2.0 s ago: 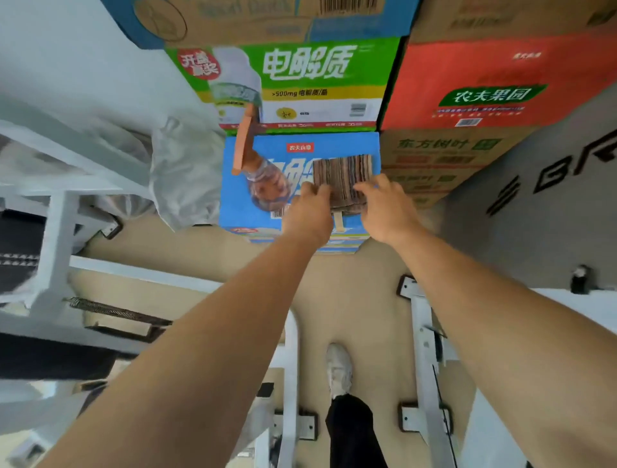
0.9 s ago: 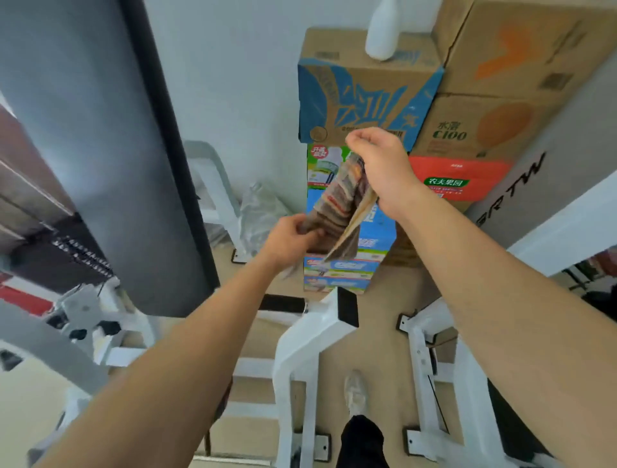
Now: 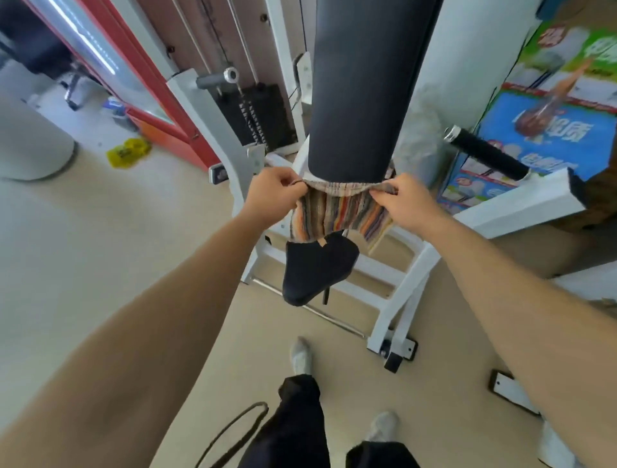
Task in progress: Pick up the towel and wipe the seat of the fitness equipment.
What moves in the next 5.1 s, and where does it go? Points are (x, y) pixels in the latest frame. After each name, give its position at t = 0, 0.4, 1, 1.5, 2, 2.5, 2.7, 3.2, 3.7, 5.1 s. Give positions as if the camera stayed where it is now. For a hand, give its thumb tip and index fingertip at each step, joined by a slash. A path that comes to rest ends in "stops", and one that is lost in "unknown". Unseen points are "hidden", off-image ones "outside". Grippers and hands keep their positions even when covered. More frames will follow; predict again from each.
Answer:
striped towel: (339, 211) (311, 218) (310, 244) (316, 244) (324, 247) (309, 269) (324, 253) (312, 267) (314, 242) (306, 238)
left hand: (302, 188)/(304, 195) (283, 197)/(293, 196) (294, 253)/(288, 260) (313, 234)/(310, 222) (320, 239)/(317, 228) (303, 271)/(303, 257) (320, 248)/(318, 236) (308, 266)/(311, 254) (311, 227)/(310, 226) (302, 225)/(307, 229)
right hand: (371, 191)/(382, 212) (331, 210)/(327, 215) (318, 265)/(323, 265) (317, 237)/(326, 228) (327, 242)/(338, 233) (307, 275)/(320, 265) (326, 250)/(340, 241) (310, 272)/(323, 262) (315, 231)/(322, 227) (303, 229)/(309, 222)

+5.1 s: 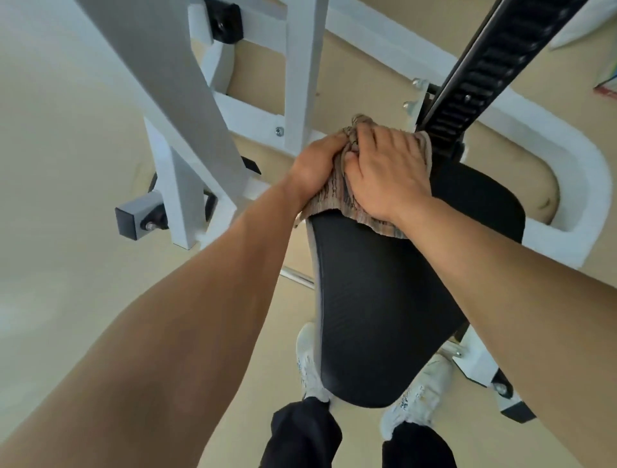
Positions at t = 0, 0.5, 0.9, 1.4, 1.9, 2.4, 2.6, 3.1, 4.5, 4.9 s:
striped towel: (359, 178) (348, 182) (352, 273) (358, 281) (349, 340) (371, 342) (385, 349) (456, 292) (425, 205) (482, 242)
left hand: (348, 139)/(361, 149) (326, 156)/(338, 161) (317, 275)/(322, 248) (310, 280)/(317, 254) (335, 401)/(304, 366) (353, 391)/(319, 344) (360, 406)/(339, 357) (462, 305)/(481, 260) (409, 196)/(396, 153) (511, 204)/(490, 191)
right hand: (353, 153)/(365, 128) (340, 150)/(354, 117) (329, 287)/(330, 233) (325, 291)/(326, 237) (374, 390)/(343, 346) (379, 379)/(365, 358) (386, 383)/(415, 350) (475, 312)/(486, 296) (422, 187)/(440, 155) (530, 203)/(514, 217)

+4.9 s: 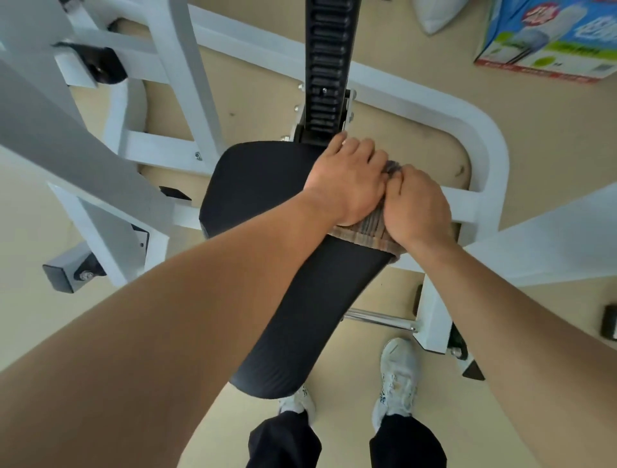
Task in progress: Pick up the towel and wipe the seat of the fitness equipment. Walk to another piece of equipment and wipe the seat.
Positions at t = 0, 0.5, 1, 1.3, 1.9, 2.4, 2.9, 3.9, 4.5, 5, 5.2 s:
striped towel: (374, 217) (306, 191) (311, 321) outside hidden hidden hidden hidden hidden hidden hidden
left hand: (382, 176)/(370, 169) (282, 182)/(264, 147) (267, 352)/(279, 339) outside unknown
right hand: (400, 172)/(397, 188) (298, 193)/(312, 153) (295, 364)/(302, 316) outside/(309, 460) unknown

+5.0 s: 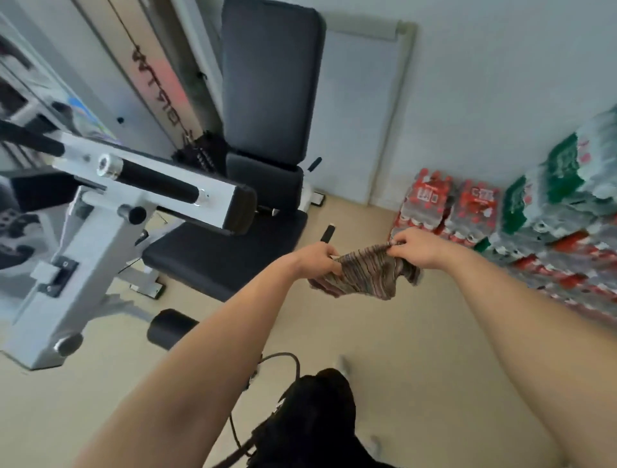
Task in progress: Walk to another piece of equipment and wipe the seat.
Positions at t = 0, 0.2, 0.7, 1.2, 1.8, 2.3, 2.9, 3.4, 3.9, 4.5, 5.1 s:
striped towel: (366, 272) (352, 245) (311, 188) (202, 165) (227, 227) (210, 227) (179, 244) (197, 250) (252, 267) (275, 239) (278, 231)
left hand: (341, 268)/(341, 265) (336, 248)/(333, 241) (306, 208)/(300, 212) (192, 176)/(186, 177) (234, 231)/(230, 238) (212, 230)/(196, 228) (173, 244)/(155, 247) (193, 254)/(174, 259) (258, 272)/(239, 273) (283, 238)/(269, 233) (287, 234)/(276, 227)
right hand: (388, 251)/(396, 261) (366, 218)/(375, 223) (308, 174)/(308, 180) (213, 150)/(207, 155) (246, 227)/(235, 223) (218, 226)/(210, 216) (177, 240)/(162, 238) (199, 248)/(182, 246) (264, 264)/(248, 261) (285, 239)/(277, 227) (294, 238)/(291, 226)

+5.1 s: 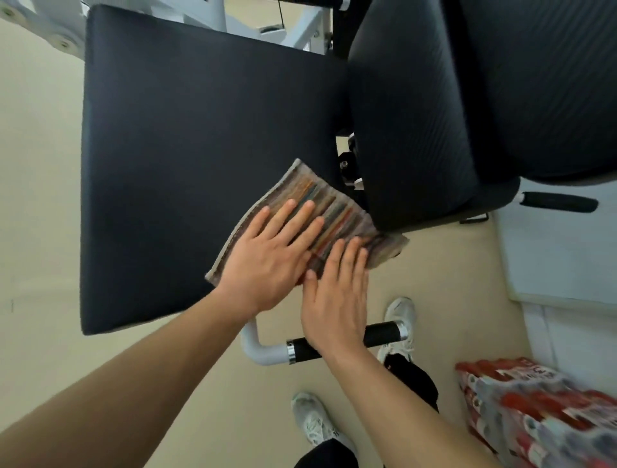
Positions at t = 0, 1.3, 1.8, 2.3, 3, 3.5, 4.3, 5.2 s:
striped towel: (308, 227) (287, 74) (320, 91) (348, 93) (328, 85) (198, 37) (123, 36) (103, 46)
left hand: (309, 254)/(315, 216) (269, 41)/(263, 60) (369, 69)/(363, 84) (342, 61)/(330, 83) (317, 57)/(306, 73) (150, 20)/(160, 38) (84, 13)/(109, 29) (82, 31)/(105, 63)
right hand: (312, 271)/(343, 243) (271, 54)/(284, 82) (368, 72)/(378, 89) (355, 72)/(343, 93) (332, 61)/(322, 78) (194, 20)/(172, 9) outside/(92, 10) (96, 5)/(109, 20)

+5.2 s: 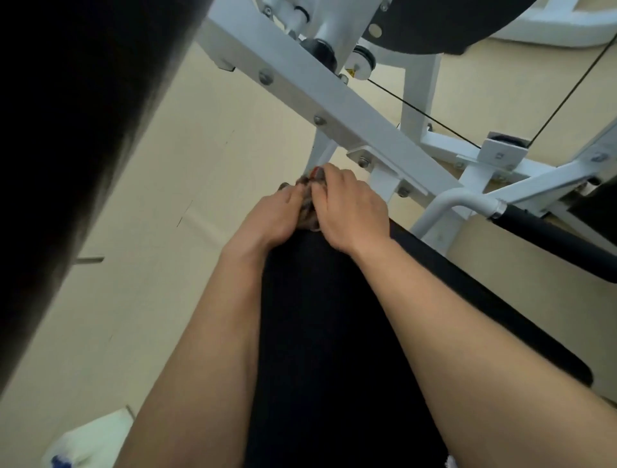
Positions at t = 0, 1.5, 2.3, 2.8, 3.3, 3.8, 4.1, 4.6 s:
striped towel: (308, 201) (310, 465) outside (284, 462) (205, 426) (192, 419) (187, 416) (211, 435)
left hand: (300, 187)/(304, 202) outside/(335, 452) outside outside (215, 435)/(184, 406) (179, 416)/(175, 401) (204, 422)/(168, 401) (227, 461)/(220, 435)
right hand: (321, 182)/(329, 176) outside outside outside/(316, 463) (227, 446)/(205, 426) (196, 434)/(191, 407) (195, 428)/(173, 405) (235, 467)/(231, 436)

